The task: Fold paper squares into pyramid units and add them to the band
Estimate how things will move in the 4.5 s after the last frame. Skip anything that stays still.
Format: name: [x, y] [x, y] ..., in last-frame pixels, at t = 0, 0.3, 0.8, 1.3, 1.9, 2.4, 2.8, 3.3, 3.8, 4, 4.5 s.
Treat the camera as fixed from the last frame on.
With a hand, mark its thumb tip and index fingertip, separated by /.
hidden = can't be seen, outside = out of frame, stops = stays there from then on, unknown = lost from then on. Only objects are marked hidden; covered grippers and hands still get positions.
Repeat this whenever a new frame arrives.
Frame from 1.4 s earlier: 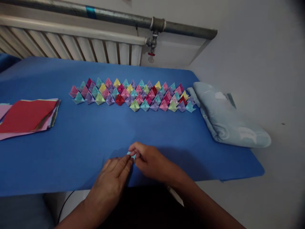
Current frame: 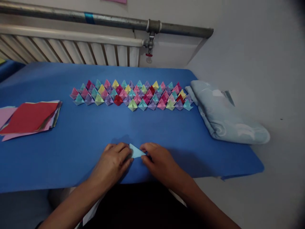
light blue folded origami paper: [135, 152] [135, 152] [135, 151] [136, 150] [134, 138] [133, 137] [136, 138] [136, 142] [136, 144] [133, 144] [128, 143]
left hand: [130, 156]/[133, 155] [131, 154]/[132, 153] [131, 156]/[131, 153] [133, 151]/[131, 154] [125, 142]/[128, 143] [127, 137]/[128, 136] [132, 141]/[134, 139] [129, 140]/[134, 136] [130, 141]/[134, 137] [129, 136]/[131, 133] [129, 140]/[124, 133]
right hand: [144, 155]/[138, 151] [145, 154]/[138, 149] [143, 154]/[138, 153] [141, 151]/[137, 150] [133, 141]/[136, 124] [137, 139]/[142, 126] [139, 137]/[137, 137] [142, 139]/[134, 134] [142, 141]/[132, 131] [141, 143]/[129, 132] [138, 146]/[131, 139]

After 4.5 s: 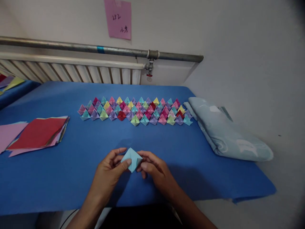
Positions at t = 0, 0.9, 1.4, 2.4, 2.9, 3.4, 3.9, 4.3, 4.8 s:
light blue folded origami paper: [132, 160] [133, 167] [132, 164] [132, 171] stops
left hand: [133, 157]/[128, 149] [135, 158]/[134, 165] [132, 155]/[129, 165] [130, 167]/[129, 164] [127, 167]/[130, 164] [127, 175]/[134, 172] [130, 177]/[132, 172] [127, 175]/[132, 171] [127, 172]/[132, 170]
right hand: [141, 163]/[135, 156] [135, 163]/[139, 171] [132, 173]/[132, 179] [138, 170]/[137, 172] [138, 171]/[132, 165] [141, 177]/[135, 172] [140, 177]/[136, 172] [143, 175]/[137, 175] [143, 174]/[136, 175]

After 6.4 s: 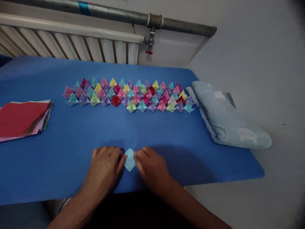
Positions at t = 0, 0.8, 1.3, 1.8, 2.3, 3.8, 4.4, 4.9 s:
left hand: [125, 154]/[120, 158] [112, 167]/[125, 159] [122, 171]/[133, 161] [131, 151]/[131, 157] [128, 156]/[125, 157] [125, 168]/[130, 164] [125, 166]/[133, 159] [126, 166]/[133, 159]
right hand: [137, 156]/[135, 159] [134, 157]/[135, 158] [134, 156]/[135, 158] [149, 157]/[145, 151] [150, 156]/[146, 151] [138, 167]/[131, 165] [140, 164]/[134, 162] [139, 162]/[137, 163]

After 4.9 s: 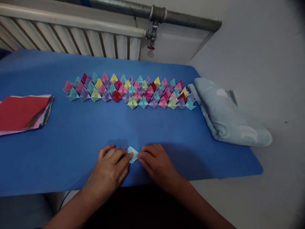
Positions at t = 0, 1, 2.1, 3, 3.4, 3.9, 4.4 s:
light blue folded origami paper: [132, 155] [132, 153] [132, 153] [134, 150] [131, 145] [131, 147] [125, 152]
left hand: [127, 160]/[134, 154] [126, 152]/[130, 148] [117, 168]/[130, 159] [130, 149]/[129, 152] [127, 148]/[130, 144] [129, 149]/[127, 143] [127, 158]/[123, 144]
right hand: [140, 158]/[138, 158] [139, 151]/[139, 155] [140, 151]/[140, 154] [151, 153]/[150, 152] [132, 148]/[131, 141] [141, 148]/[131, 148] [133, 154]/[132, 155]

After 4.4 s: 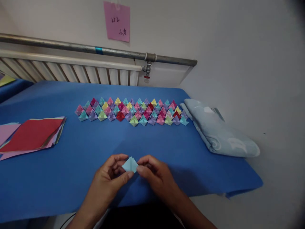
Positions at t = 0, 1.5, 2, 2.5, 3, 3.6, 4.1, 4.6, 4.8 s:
light blue folded origami paper: [131, 165] [134, 170] stops
left hand: [132, 171]/[128, 158] [129, 176]/[134, 172] [130, 174]/[133, 171] [130, 171]/[133, 170] [130, 166]/[129, 172] [130, 171]/[134, 167] [125, 180]/[134, 169] [124, 181]/[135, 171] [122, 181]/[132, 172]
right hand: [137, 166]/[137, 168] [139, 175]/[134, 170] [140, 173]/[135, 172] [139, 169]/[137, 172] [138, 166]/[139, 170] [138, 165]/[140, 168] [139, 166]/[141, 165] [134, 168]/[136, 165] [135, 168]/[137, 165]

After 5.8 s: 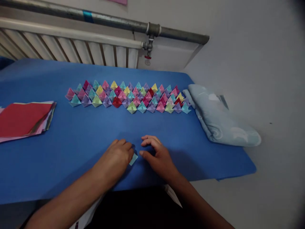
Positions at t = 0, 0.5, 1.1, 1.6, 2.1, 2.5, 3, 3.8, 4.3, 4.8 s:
light blue folded origami paper: [133, 159] [131, 159] [129, 159] [133, 166] [130, 157] [131, 158] [131, 158] [130, 158] [130, 157] [130, 155]
left hand: [131, 150]/[130, 159] [131, 151]/[131, 157] [126, 159]/[132, 165] [123, 167]/[132, 166] [123, 165]/[130, 159] [125, 165]/[131, 159] [125, 168]/[133, 160] [124, 162]/[129, 159] [125, 160]/[130, 158] [126, 157]/[127, 160]
right hand: [142, 151]/[141, 147] [147, 151]/[146, 148] [132, 157]/[132, 147] [132, 161]/[132, 151] [135, 159]/[135, 155] [136, 157]/[130, 155] [135, 155]/[128, 155] [135, 163]/[129, 160] [136, 159]/[130, 161] [136, 156]/[133, 159]

